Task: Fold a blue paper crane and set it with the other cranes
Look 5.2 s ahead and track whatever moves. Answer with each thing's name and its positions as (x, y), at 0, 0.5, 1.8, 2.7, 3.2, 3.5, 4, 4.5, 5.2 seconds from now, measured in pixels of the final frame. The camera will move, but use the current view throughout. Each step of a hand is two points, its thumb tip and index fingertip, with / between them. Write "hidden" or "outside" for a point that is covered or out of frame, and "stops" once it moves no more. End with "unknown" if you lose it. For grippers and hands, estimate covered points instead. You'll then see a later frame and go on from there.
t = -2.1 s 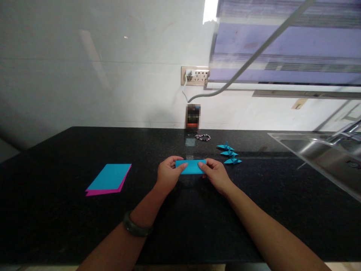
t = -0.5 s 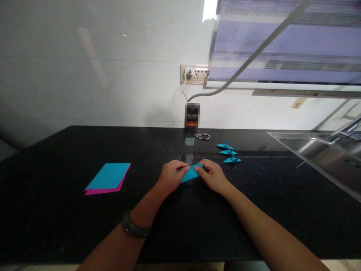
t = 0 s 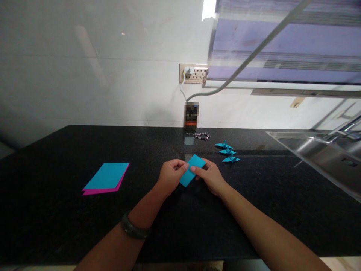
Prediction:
blue origami paper sheet: (192, 169) (193, 169) (192, 165) (189, 166) (188, 168) (190, 172) (185, 165) (188, 167) (190, 167)
left hand: (189, 166)/(188, 168) (188, 165)/(187, 167) (188, 164)/(188, 167) (190, 169)/(190, 169) (190, 169)/(188, 157) (190, 169)/(189, 170) (179, 161)/(180, 164) (182, 163)/(182, 166) (179, 156)/(180, 157)
right hand: (192, 168)/(193, 166) (192, 170)/(191, 171) (200, 162)/(199, 164) (196, 171)/(192, 170) (198, 169)/(195, 170) (195, 172)/(192, 172) (204, 164)/(203, 165) (199, 168)/(197, 169) (197, 166)/(195, 169)

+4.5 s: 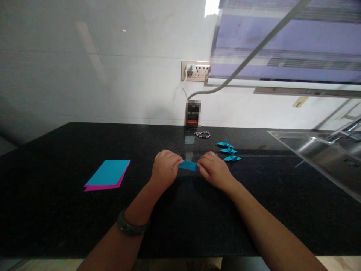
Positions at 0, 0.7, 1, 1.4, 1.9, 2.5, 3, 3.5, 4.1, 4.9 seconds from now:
left hand: (182, 161)/(182, 163) (179, 154)/(181, 154) (185, 160)/(183, 163) (183, 156)/(187, 159) (183, 158)/(189, 159) (183, 157)/(189, 156) (187, 159)/(192, 160) (191, 164)/(194, 164) (191, 164)/(194, 165) (190, 165)/(191, 164)
right hand: (199, 166)/(197, 167) (197, 164)/(195, 167) (192, 168)/(193, 173) (193, 168)/(194, 175) (194, 172)/(187, 166) (191, 175)/(187, 171) (193, 165)/(197, 171) (195, 164)/(196, 161) (196, 163)/(197, 164) (196, 165)/(197, 167)

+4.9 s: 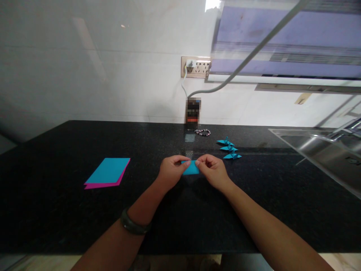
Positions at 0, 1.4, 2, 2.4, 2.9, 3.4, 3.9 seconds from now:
left hand: (191, 163)/(191, 162) (186, 160)/(185, 162) (184, 159)/(184, 161) (183, 160)/(185, 161) (189, 164)/(190, 167) (185, 159)/(185, 161) (190, 161)/(189, 160)
right hand: (197, 163)/(197, 165) (202, 163)/(195, 168) (194, 172)/(191, 169) (191, 173)/(192, 174) (195, 163)/(194, 166) (195, 165)/(195, 169) (197, 167)/(197, 171)

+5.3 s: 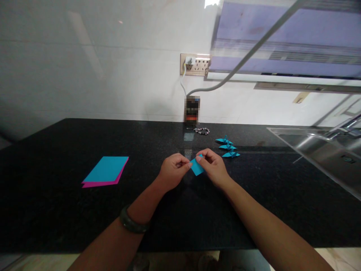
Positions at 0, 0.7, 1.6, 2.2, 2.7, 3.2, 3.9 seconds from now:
blue origami paper sheet: (197, 165) (197, 167) (194, 171) (192, 171) (190, 168) (190, 165) (194, 170)
right hand: (198, 158)/(198, 158) (200, 159)/(201, 165) (194, 163)/(194, 167) (194, 162)/(198, 168) (195, 163)/(195, 167) (195, 161)/(202, 168) (197, 157)/(196, 165)

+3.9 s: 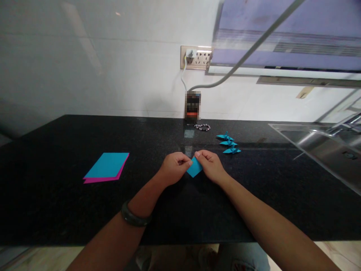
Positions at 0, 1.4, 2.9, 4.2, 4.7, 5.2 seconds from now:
blue origami paper sheet: (194, 166) (191, 158) (196, 163) (189, 164) (189, 165) (186, 164)
left hand: (192, 162)/(192, 165) (188, 155)/(187, 157) (189, 156)/(193, 153) (189, 159)/(190, 160) (189, 159)/(189, 160) (186, 154)/(185, 158)
right hand: (197, 153)/(196, 161) (194, 159)/(195, 163) (198, 155)/(198, 163) (196, 158)/(195, 157) (194, 161)/(193, 156) (196, 161)/(189, 156)

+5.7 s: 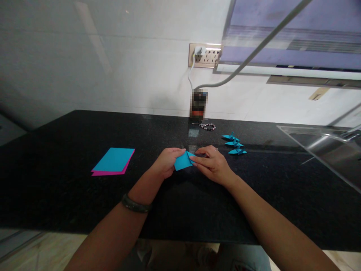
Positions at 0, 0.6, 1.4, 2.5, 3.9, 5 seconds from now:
blue origami paper sheet: (186, 160) (185, 161) (185, 161) (195, 151) stops
left hand: (188, 151)/(187, 154) (188, 151)/(187, 154) (190, 151)/(187, 156) (190, 147)/(192, 152) (200, 160)/(199, 165) (199, 160)/(198, 165)
right hand: (198, 165)/(190, 158) (196, 168)/(188, 160) (195, 168)/(188, 160) (202, 152)/(201, 156) (202, 152)/(200, 154) (200, 153)/(203, 161)

